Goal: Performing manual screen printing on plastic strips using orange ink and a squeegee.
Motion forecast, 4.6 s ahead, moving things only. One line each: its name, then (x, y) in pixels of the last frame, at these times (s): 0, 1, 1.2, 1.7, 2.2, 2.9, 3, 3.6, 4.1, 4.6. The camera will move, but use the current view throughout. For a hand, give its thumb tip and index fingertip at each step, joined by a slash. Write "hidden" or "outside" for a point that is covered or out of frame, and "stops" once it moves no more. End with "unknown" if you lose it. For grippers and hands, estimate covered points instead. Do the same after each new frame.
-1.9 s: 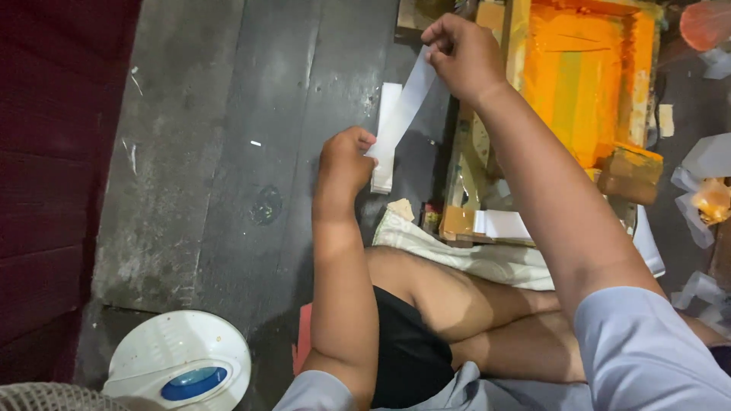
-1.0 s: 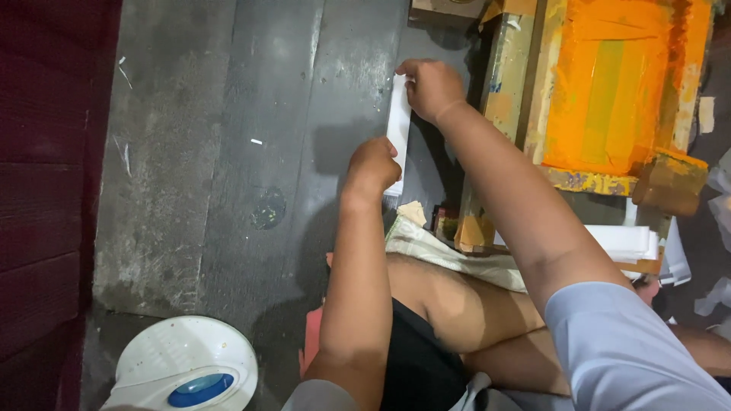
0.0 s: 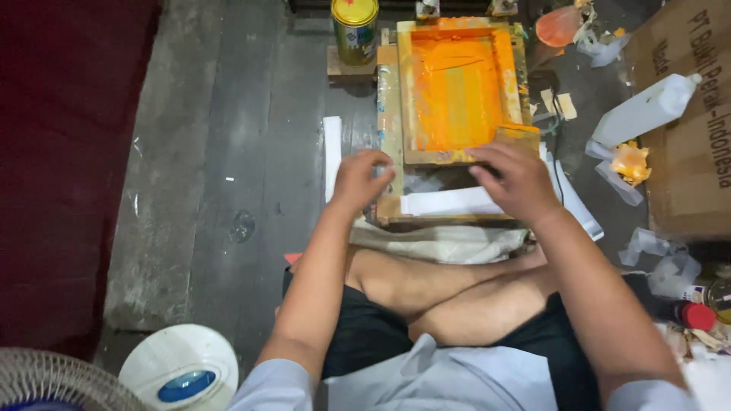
stack of white plastic strips: (459, 201) (464, 205) (463, 204) (463, 203) (466, 208) (469, 214) (467, 214) (469, 210) (485, 224) (485, 224)
translucent plastic strip: hidden hidden hidden hidden hidden hidden hidden (468, 206) (451, 196) (463, 202)
left hand: (393, 174)/(390, 164) (426, 217)/(424, 191) (422, 214)/(421, 189) (426, 215)/(420, 189) (426, 217)/(424, 194) (425, 220)/(426, 197) (424, 219)/(425, 198) (436, 206)/(434, 199) (431, 195)/(430, 188) (453, 195)/(443, 191)
right hand: (476, 169)/(469, 154) (500, 217)/(487, 189) (499, 217)/(487, 192) (498, 212)/(487, 192) (499, 213)/(492, 196) (503, 220)/(497, 201) (504, 220)/(497, 202) (505, 222)/(501, 199) (491, 210)/(486, 189) (487, 211)/(486, 207)

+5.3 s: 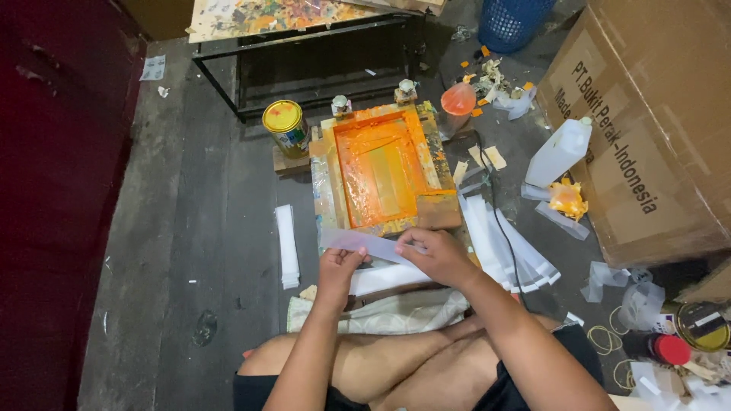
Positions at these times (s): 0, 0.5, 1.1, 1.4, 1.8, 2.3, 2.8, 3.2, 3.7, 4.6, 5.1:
translucent plastic strip: (372, 245) (363, 242) (362, 243) (378, 243) (401, 218) (405, 219) (409, 219) (424, 228) (432, 231) (416, 220) (394, 218)
left hand: (364, 250)/(361, 247) (356, 244)/(349, 241) (353, 244)/(348, 232) (375, 253)/(367, 233) (398, 280)/(393, 254) (393, 273)/(403, 277) (395, 273)/(401, 279) (400, 280)/(404, 287) (401, 283)/(406, 292) (369, 252)/(376, 255) (340, 238)/(345, 238)
right hand: (401, 248)/(400, 249) (394, 255)/(393, 267) (386, 256)/(388, 271) (385, 263)/(387, 263) (392, 244)/(396, 241) (385, 255)/(392, 246) (396, 247)/(400, 235) (434, 212)/(437, 206) (463, 194)/(462, 194) (465, 194)/(464, 195) (447, 205)/(451, 203)

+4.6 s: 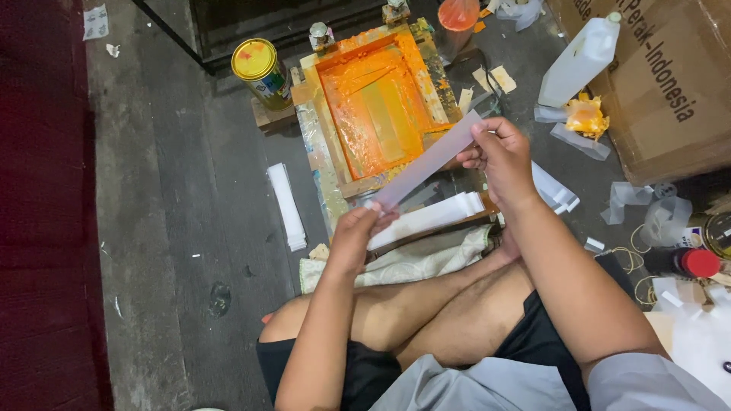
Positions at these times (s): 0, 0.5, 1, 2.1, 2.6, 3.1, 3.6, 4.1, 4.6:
translucent plastic strip: (426, 163) (401, 164) (402, 169) (397, 176) (379, 177) (382, 195) (378, 187) (370, 179) (394, 175)
left hand: (378, 204)/(386, 206) (345, 193)/(349, 192) (341, 192)/(337, 195) (346, 195)/(326, 177) (366, 195)/(352, 163) (395, 192)/(375, 162) (359, 188)/(353, 161) (308, 186)/(306, 161) (326, 191)/(334, 163)
right hand: (479, 128)/(477, 128) (459, 143)/(463, 140) (455, 150)/(453, 145) (451, 162)/(450, 151) (439, 165)/(438, 156) (400, 191)/(397, 181) (408, 186)/(405, 174) (427, 166)/(425, 155) (419, 172)/(410, 170)

